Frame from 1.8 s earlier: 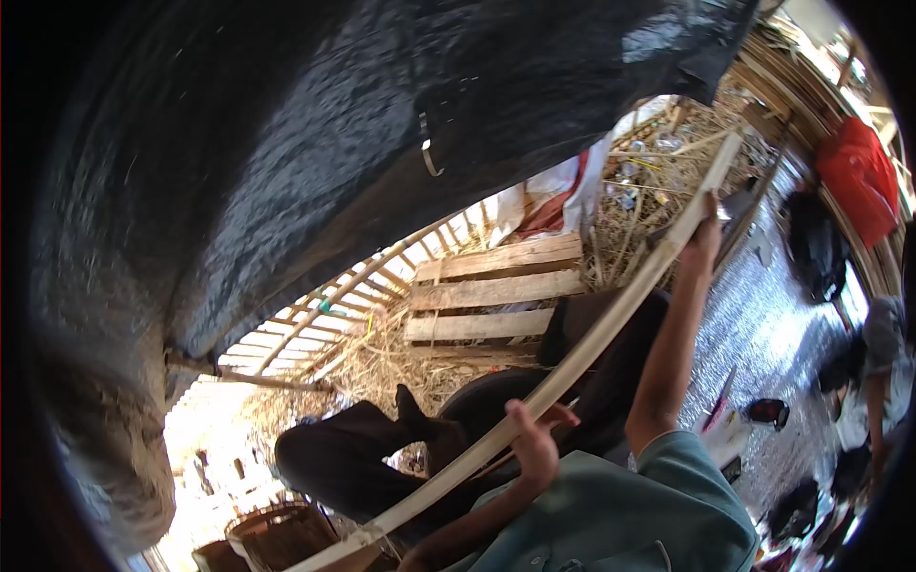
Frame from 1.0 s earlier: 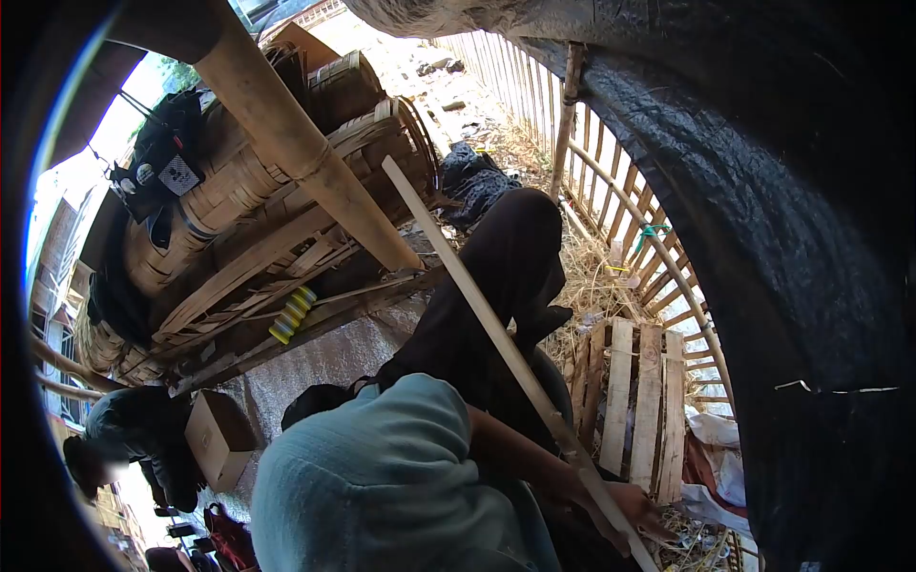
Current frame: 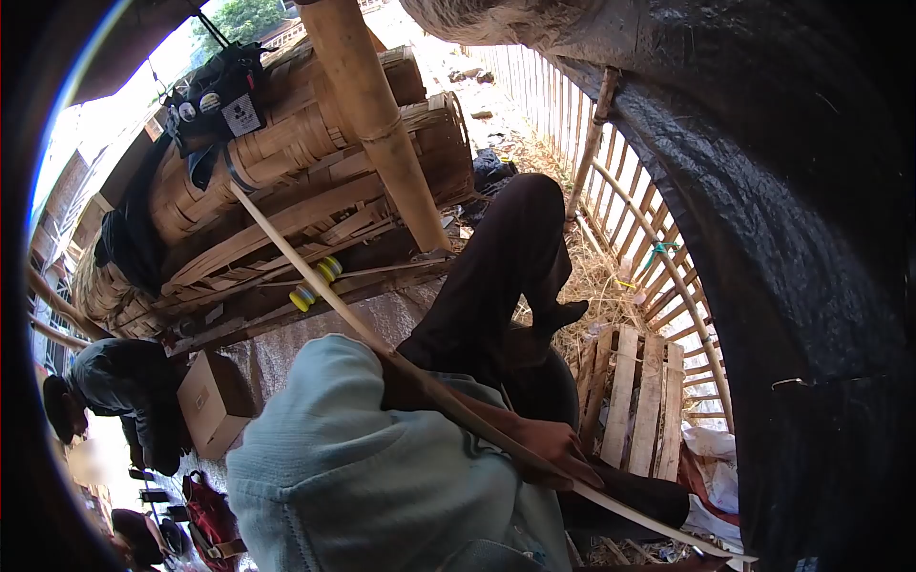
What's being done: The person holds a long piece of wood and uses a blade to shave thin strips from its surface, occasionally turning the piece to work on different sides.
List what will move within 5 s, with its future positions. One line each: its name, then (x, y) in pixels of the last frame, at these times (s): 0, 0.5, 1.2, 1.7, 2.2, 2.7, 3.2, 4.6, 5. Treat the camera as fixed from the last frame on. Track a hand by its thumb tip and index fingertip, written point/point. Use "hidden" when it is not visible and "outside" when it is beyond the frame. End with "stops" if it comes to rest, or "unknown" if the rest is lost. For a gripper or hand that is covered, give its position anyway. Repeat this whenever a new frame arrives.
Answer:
long pale bamboo strip: (447, 400) (462, 380) (559, 220) (659, 256) (645, 280) (644, 280) (641, 281) (645, 275) (642, 286)
knife with dark blade and metal handle: hidden (765, 411) (700, 217) (719, 300) (672, 295) (661, 298) (664, 302) (662, 298) (667, 307)
left hand: (567, 484)/(602, 479) (372, 392)/(380, 400) (625, 194)/(617, 215) (656, 260)/(655, 262) (656, 278)/(659, 282) (644, 283)/(645, 291) (649, 284)/(642, 291) (648, 282)/(644, 288) (640, 296)/(649, 299)
right hand: (745, 485)/(750, 481) (794, 383)/(791, 370) (677, 207)/(677, 219) (702, 292)/(699, 306) (666, 295)/(680, 309) (650, 295)/(665, 308) (650, 296)/(669, 308) (648, 296)/(675, 304) (652, 304)/(678, 312)

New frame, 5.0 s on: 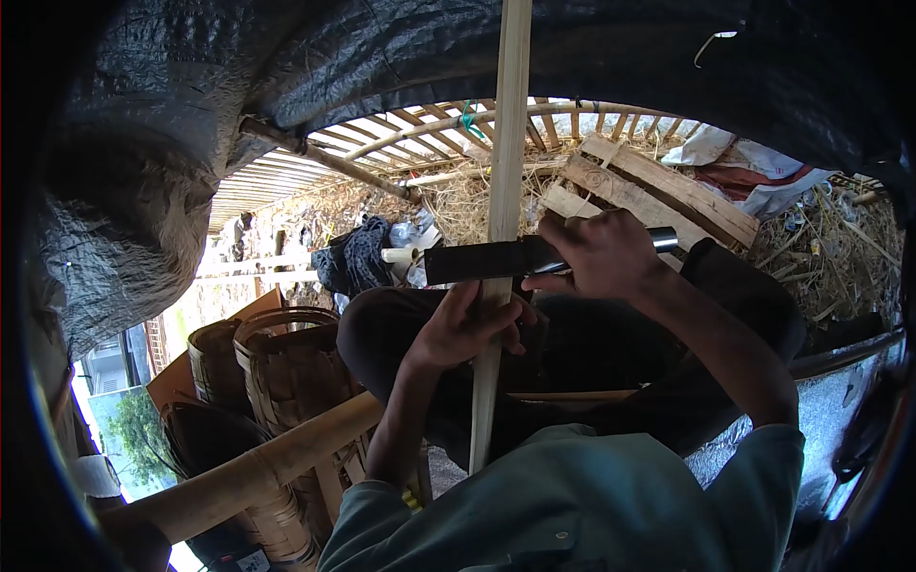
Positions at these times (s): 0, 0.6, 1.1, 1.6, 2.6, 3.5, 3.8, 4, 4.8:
long pale bamboo strip: (497, 287) (496, 275) (500, 268) (499, 268) (507, 247) (531, 249) (529, 277) (530, 274) (438, 254)
knife with dark blade and metal handle: (544, 255) (537, 288) (538, 287) (538, 287) (551, 252) (598, 31) (604, 176) outside (635, 123)
left hand: (511, 302)/(520, 277) (505, 314)/(511, 312) (507, 308)/(510, 309) (507, 309)/(512, 312) (515, 308)/(520, 308) (534, 315)/(526, 315) (533, 337)/(533, 333) (532, 345)/(531, 339) (433, 249)/(465, 270)
right hand: (529, 287)/(558, 230) (527, 314)/(549, 261) (527, 316)/(550, 264) (526, 320)/(549, 265) (546, 294)/(555, 229) (585, 59)/(609, 39) (607, 186)/(598, 126) outside (629, 134)/(634, 138)

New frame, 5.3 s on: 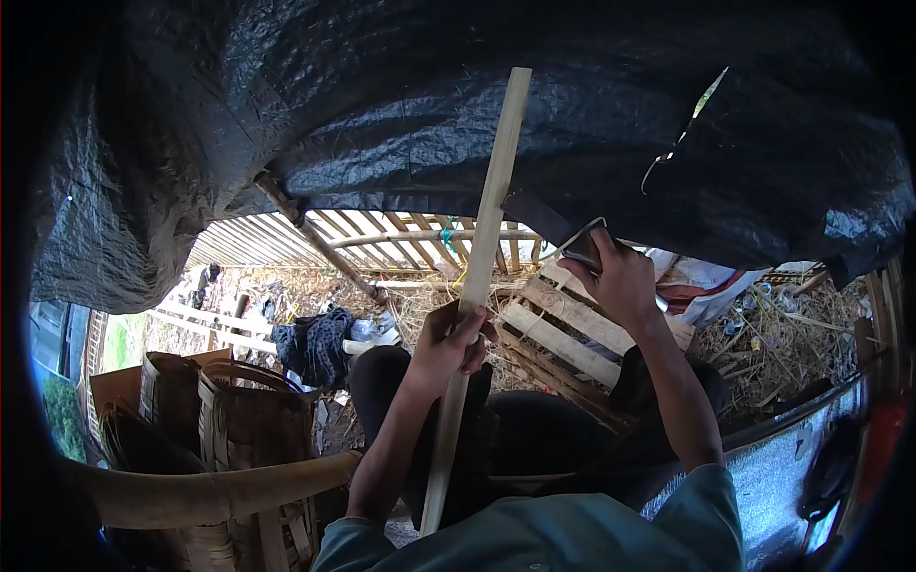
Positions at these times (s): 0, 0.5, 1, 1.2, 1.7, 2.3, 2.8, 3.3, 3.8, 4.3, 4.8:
long pale bamboo strip: (474, 297) (475, 305) (477, 311) (473, 314) (502, 312) (497, 307) (504, 306) (507, 299) (491, 313) (486, 302) (488, 303)
knife with dark blade and metal handle: (575, 243) (538, 276) (634, 216) (637, 216) (530, 312) (539, 283) (528, 326) (534, 312) (549, 271) (530, 332) (556, 287)
left hand: (481, 311)/(492, 319) (485, 320)/(498, 314) (489, 323)/(491, 319) (489, 323)/(490, 313) (506, 327)/(505, 337) (504, 326)/(511, 329) (509, 338)/(511, 339) (508, 338)/(508, 335) (501, 338)/(504, 336) (495, 332)/(496, 338) (497, 329)/(502, 328)
right hand: (566, 263)/(595, 238) (530, 302)/(555, 277) (620, 218)/(644, 228) (625, 224)/(639, 225) (520, 335)/(544, 302) (531, 304)/(553, 274) (520, 345)/(538, 307) (529, 332)/(540, 298) (537, 286)/(559, 267) (522, 353)/(537, 320) (549, 300)/(568, 290)

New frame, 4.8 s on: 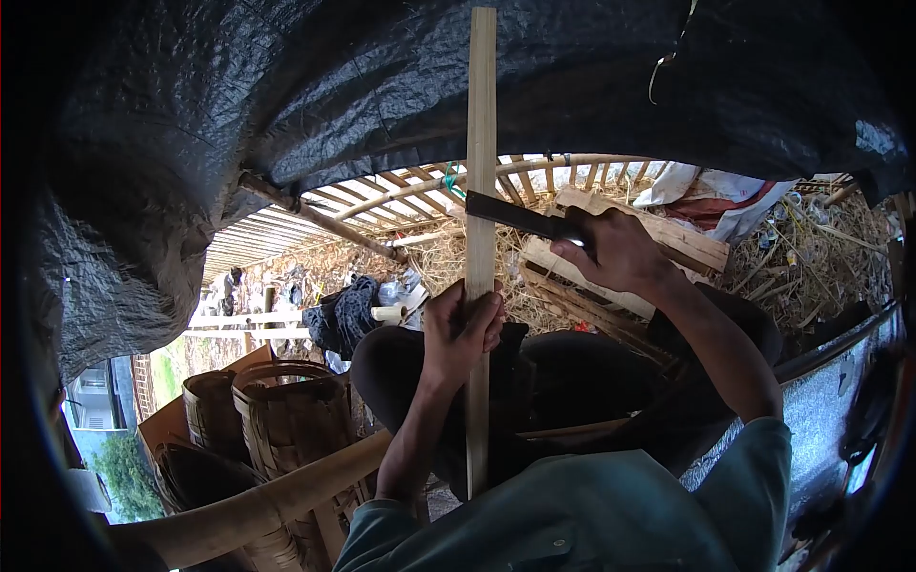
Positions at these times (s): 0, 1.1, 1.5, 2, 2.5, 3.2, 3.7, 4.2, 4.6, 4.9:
long pale bamboo strip: (479, 266) (482, 271) (484, 259) (487, 252) (490, 265) (499, 272) (493, 279) (492, 263) (482, 272) (479, 257)
knife with dark blade and metal handle: (561, 230) (534, 229) (523, 278) (533, 262) (578, 156) (529, 301) (572, 178) (542, 279) (578, 198) (560, 275)
left hand: (495, 295)/(501, 293) (499, 305)/(500, 307) (500, 300)/(499, 306) (501, 308)/(503, 307) (508, 309)/(509, 313) (510, 313)/(506, 307) (509, 309)/(506, 320) (506, 299)/(507, 309) (499, 299)/(502, 306) (496, 293)/(498, 299)
right hand: (553, 249)/(577, 230) (521, 252)/(547, 221) (517, 305)/(536, 258) (528, 287)/(540, 233) (571, 154)/(605, 172) (519, 332)/(540, 279) (558, 203)/(586, 178) (529, 305)/(553, 263) (564, 219)/(593, 200) (547, 297)/(577, 259)

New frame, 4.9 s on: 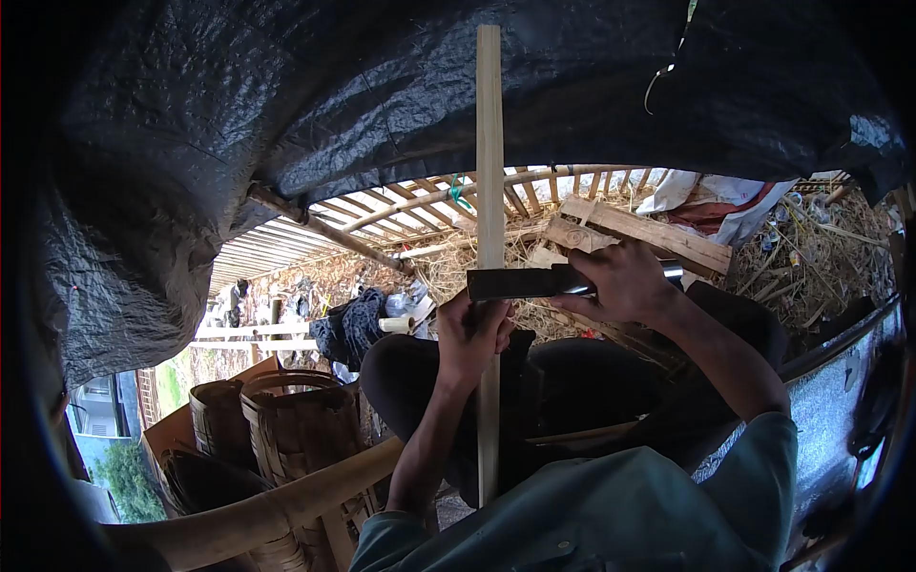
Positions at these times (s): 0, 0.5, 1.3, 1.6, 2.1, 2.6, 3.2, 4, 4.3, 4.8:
long pale bamboo strip: (490, 263) (483, 276) (500, 276) (496, 265) (490, 278) (496, 289) (490, 264) (491, 269) (498, 273) (511, 274)
knife with dark blade and metal handle: (567, 279) (568, 268) (544, 246) (576, 173) (544, 246) (545, 263) (537, 264) (542, 271) (571, 181) (574, 149)
left hand: (506, 297)/(508, 303) (500, 297)/(502, 304) (518, 299)/(515, 313) (511, 296)/(513, 310) (511, 287)/(508, 301) (513, 299)/(511, 317) (511, 291)/(508, 304) (517, 298)/(515, 307) (522, 305)/(518, 313) (529, 305)/(524, 317)
right hand: (555, 300)/(583, 263) (558, 285)/(585, 257) (532, 274)/(553, 232) (565, 189)/(586, 177) (534, 277)/(551, 231) (536, 286)/(552, 241) (536, 296)/(547, 246) (535, 297)/(542, 248) (558, 201)/(585, 179) (561, 169)/(587, 170)

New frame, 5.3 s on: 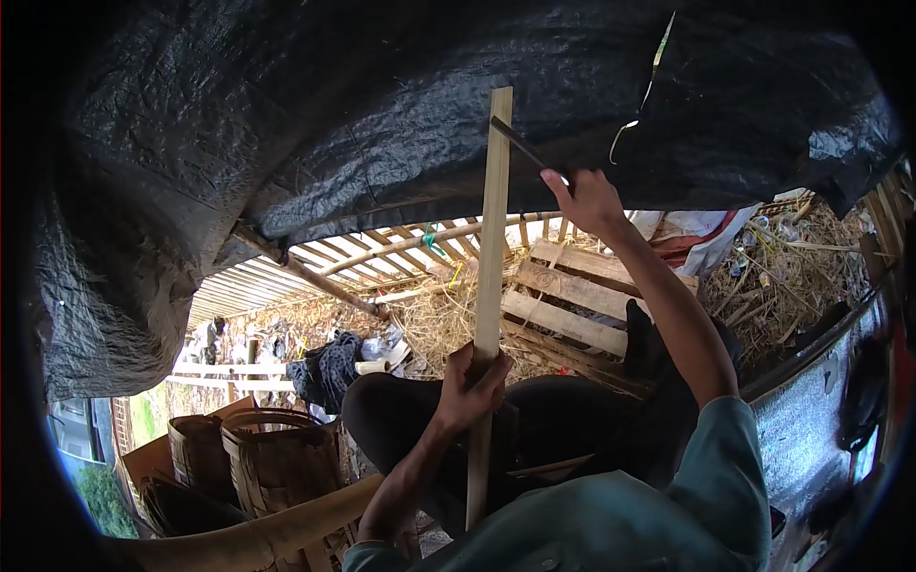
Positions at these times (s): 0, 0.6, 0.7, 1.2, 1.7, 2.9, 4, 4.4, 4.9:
long pale bamboo strip: (488, 315) (476, 303) (470, 299) (483, 312) (470, 309) (471, 307) (480, 302) (487, 326) (484, 313)
knife with dark blade and metal handle: (548, 167) (521, 322) (523, 293) (537, 250) (537, 240) (503, 324) (524, 305) (533, 301) (531, 284)
left hand: (509, 359)/(501, 374) (483, 347)/(481, 376) (483, 339)/(477, 363) (499, 346)/(491, 366) (489, 326)/(480, 349) (463, 319)/(489, 350) (481, 322)/(487, 316) (475, 316)/(492, 350) (469, 315)/(490, 351)
right hand: (542, 175)/(563, 189) (526, 356)/(527, 301) (521, 324)/(527, 266) (533, 277)/(541, 227) (528, 270)/(531, 222) (498, 352)/(507, 303) (521, 335)/(536, 288) (523, 326)/(540, 292) (519, 306)/(536, 277)

